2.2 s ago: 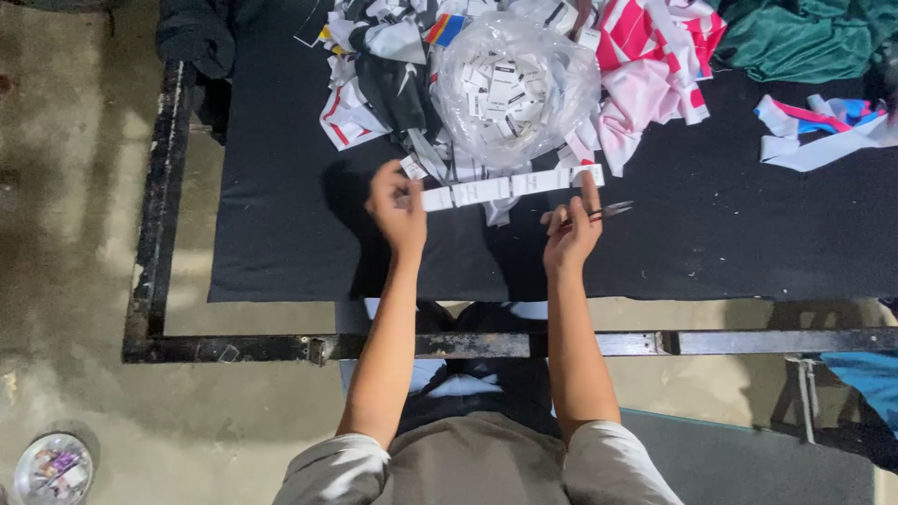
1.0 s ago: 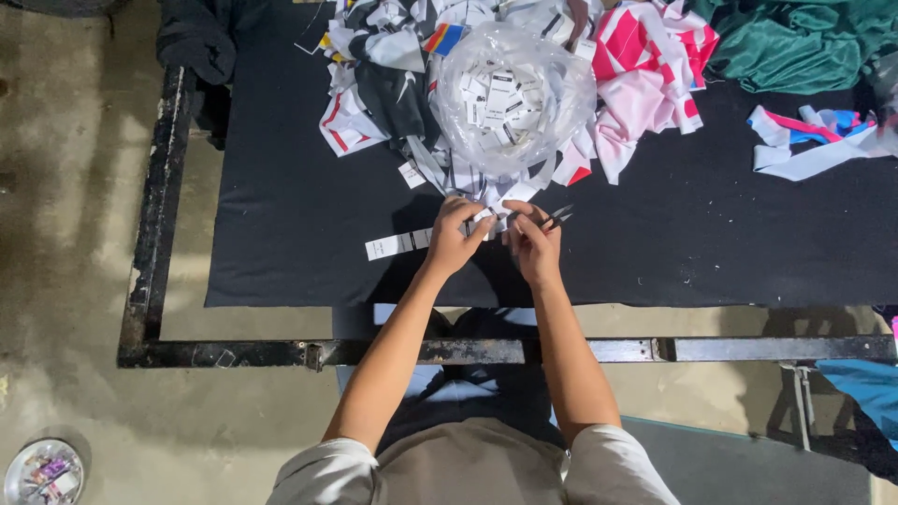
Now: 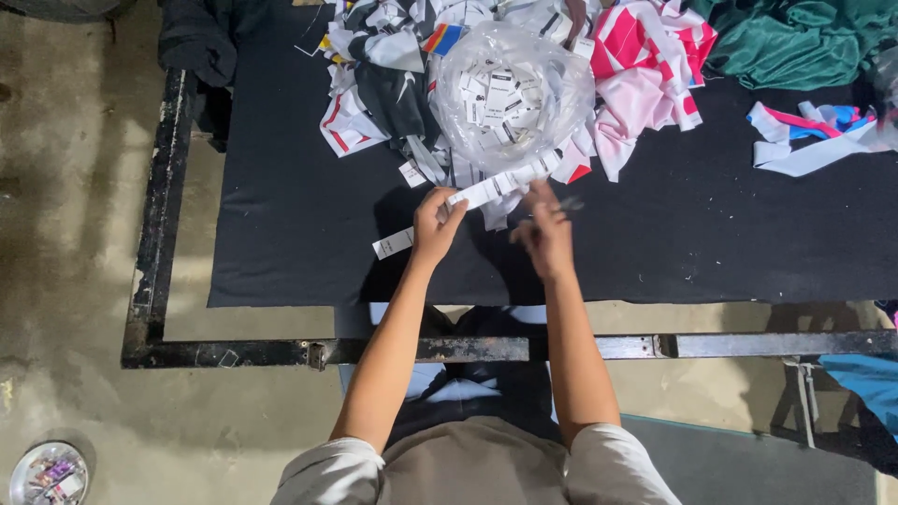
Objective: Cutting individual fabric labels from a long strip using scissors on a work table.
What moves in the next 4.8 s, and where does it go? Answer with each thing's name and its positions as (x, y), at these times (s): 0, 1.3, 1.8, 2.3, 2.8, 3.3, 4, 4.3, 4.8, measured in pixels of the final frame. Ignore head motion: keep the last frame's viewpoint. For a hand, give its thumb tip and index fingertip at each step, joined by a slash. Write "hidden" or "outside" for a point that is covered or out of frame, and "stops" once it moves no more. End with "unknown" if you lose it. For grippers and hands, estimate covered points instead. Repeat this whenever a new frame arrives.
black thread snips with red handle: (561, 209) (585, 216) (592, 221) (587, 226) (596, 222) (606, 224) (512, 224) (490, 237) (546, 214)
long white printed label strip: (484, 191) (488, 187) (491, 186) (501, 214) (495, 186) (498, 181) (475, 192) (470, 202) (484, 199)
left hand: (467, 200)/(462, 202) (437, 187)/(434, 184) (429, 183)/(430, 185) (445, 198)/(437, 212) (423, 187)/(420, 192) (411, 185)/(407, 175) (441, 189)/(433, 177) (460, 208)/(460, 196) (456, 200)/(452, 192)
right hand: (538, 201)/(532, 179) (575, 203)/(566, 175) (584, 203)/(576, 176) (597, 203)/(583, 193) (598, 206)/(584, 182) (605, 206)/(595, 179) (500, 228)/(493, 197) (477, 234)/(475, 197) (519, 212)/(528, 177)

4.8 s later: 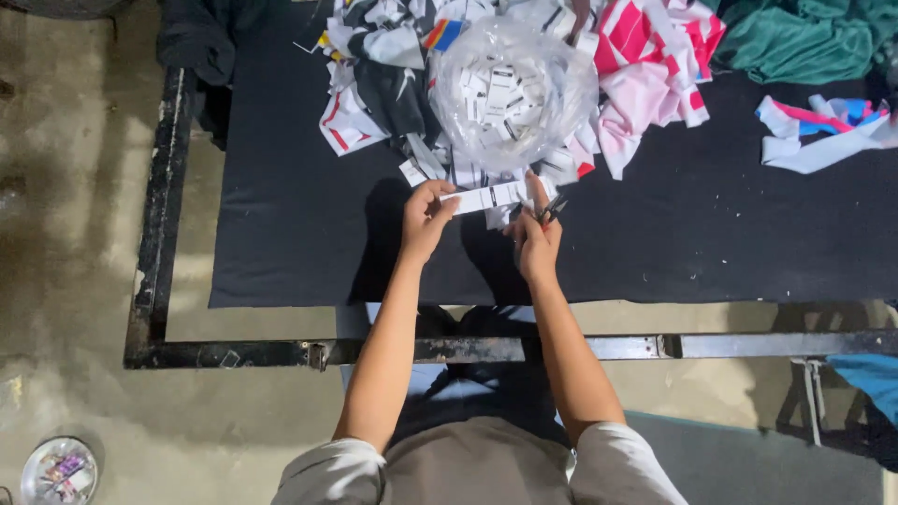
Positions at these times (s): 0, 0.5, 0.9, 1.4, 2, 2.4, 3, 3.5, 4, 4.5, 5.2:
black thread snips with red handle: (549, 213) (532, 218) (536, 213) (527, 208) (515, 206) (509, 210) (495, 218) stops
long white printed label strip: (485, 198) (493, 211) (491, 216) (471, 201) (463, 196) (465, 196) (480, 212) stops
left hand: (457, 199)/(453, 191) (496, 227)/(485, 216) (492, 234)/(494, 191) (476, 212)/(472, 184) (471, 205)/(464, 178) (472, 205)/(467, 177) (487, 226)/(491, 196) stops
right hand: (521, 212)/(530, 176) (510, 216)/(499, 191) (511, 212)/(503, 187) (513, 215)/(520, 208) (531, 198)/(507, 218) (519, 203)/(514, 232) (502, 206)/(506, 239) stops

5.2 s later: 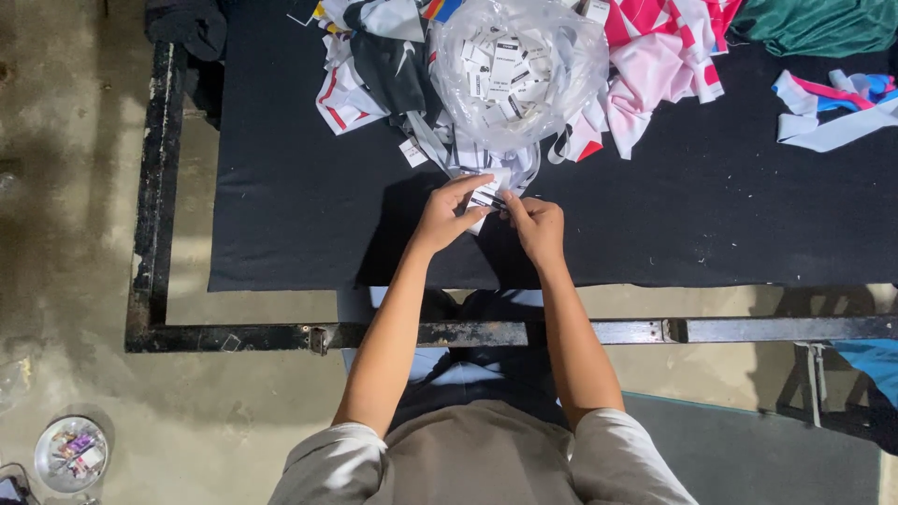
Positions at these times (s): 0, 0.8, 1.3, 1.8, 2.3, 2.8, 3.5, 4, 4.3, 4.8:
black thread snips with red handle: (495, 202) (496, 202) (494, 202) (495, 203) (492, 202) (492, 203) (500, 197) (526, 202) (529, 201) (536, 202)
left hand: (489, 210)/(494, 179) (488, 210)/(494, 179) (490, 210)/(495, 179) (491, 211)/(496, 179) (492, 212)/(498, 181) (492, 214)/(497, 182) (489, 203)/(486, 168) (496, 208)/(489, 174) (492, 199)/(488, 176) (486, 191)/(482, 186)
right hand: (502, 190)/(506, 223) (500, 192)/(507, 221) (500, 194)/(507, 225) (500, 192)/(503, 220) (497, 195)/(502, 221) (500, 197)/(505, 222) (510, 189)/(509, 218) (497, 199)/(503, 214) (499, 195)/(509, 213) (564, 177)/(515, 189)

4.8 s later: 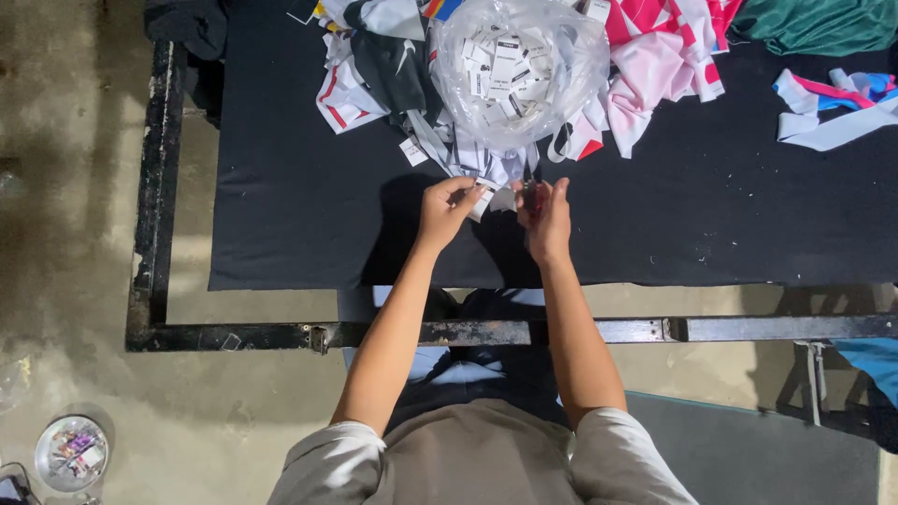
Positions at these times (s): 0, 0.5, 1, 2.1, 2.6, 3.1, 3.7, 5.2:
black thread snips with red handle: (536, 201) (530, 189) (505, 189) (502, 190) (515, 194) (498, 190) (520, 192) (539, 195)
left hand: (486, 190)/(482, 184) (472, 178)/(464, 174) (482, 184)/(476, 180) (489, 190)/(484, 184) (487, 190)/(484, 184) (489, 191)/(485, 187) (489, 192)/(485, 186) (499, 209)/(498, 195)
right hand: (565, 175)/(516, 188) (538, 180)/(524, 200) (513, 187)/(512, 193) (510, 187)/(509, 193) (521, 185)/(516, 193) (506, 189)/(506, 196) (537, 182)/(522, 199) (511, 198)/(515, 196)

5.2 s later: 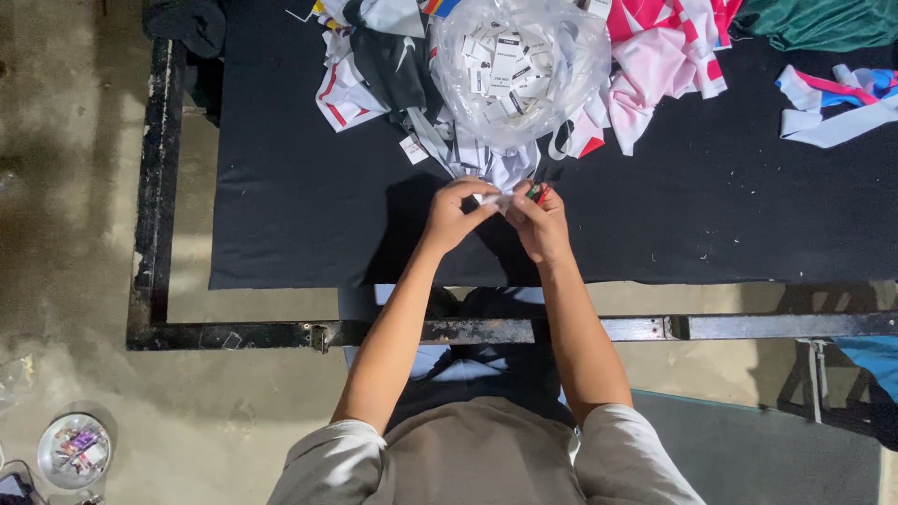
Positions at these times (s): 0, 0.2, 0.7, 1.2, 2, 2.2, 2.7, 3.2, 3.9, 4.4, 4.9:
black thread snips with red handle: (540, 192) (522, 207) (521, 209) (547, 196) (540, 121) (531, 181) (538, 203) (541, 197) (530, 201) (517, 194) (500, 188)
long white printed label strip: (491, 201) (485, 195) (488, 185) (500, 195) (481, 179) (492, 172) (496, 196) (497, 183) (498, 193) (475, 192) (473, 191)
small white printed label piece: hidden hidden hidden (525, 175) (504, 95) stops
left hand: (500, 206)/(499, 192) (474, 191)/(482, 185) (493, 192)/(486, 190) (502, 200)/(496, 201) (472, 177)/(486, 163) (466, 179)/(491, 154) (489, 186)/(483, 162) (491, 190)/(487, 175) (500, 195)/(500, 180) (477, 175)/(476, 175) (472, 174)/(470, 172)
right hand: (512, 195)/(517, 193) (492, 215)/(503, 218) (486, 211)/(506, 177) (518, 183)/(525, 194) (525, 98)/(527, 113) (517, 165)/(511, 172) (509, 200)/(510, 199) (507, 192)/(509, 200) (498, 196)/(501, 201) (531, 181)/(503, 191) (508, 183)/(498, 192)

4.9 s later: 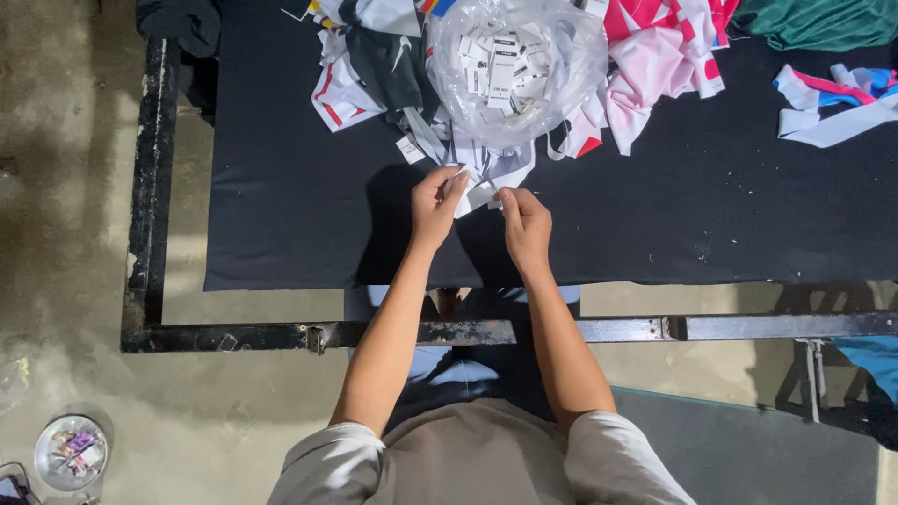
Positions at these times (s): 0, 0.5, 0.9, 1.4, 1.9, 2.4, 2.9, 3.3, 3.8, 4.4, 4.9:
black thread snips with red handle: (495, 189) (492, 187) (492, 187) (495, 189) (494, 188) (494, 188) (495, 188) (494, 189) (494, 188) (502, 190) (524, 202)
long white printed label strip: (469, 192) (472, 193) (472, 193) (474, 193) (477, 194) (480, 195) (481, 195) (480, 196) (481, 196) (484, 194) (489, 193)
left hand: (467, 175)/(466, 174) (470, 178)/(470, 177) (471, 178)/(470, 177) (472, 177)/(470, 177) (478, 182)/(475, 180) (483, 184)/(480, 184) (482, 184)/(480, 183) (482, 184)/(481, 183) (482, 184)/(479, 183) (484, 184)/(481, 183) (497, 198)/(493, 188)

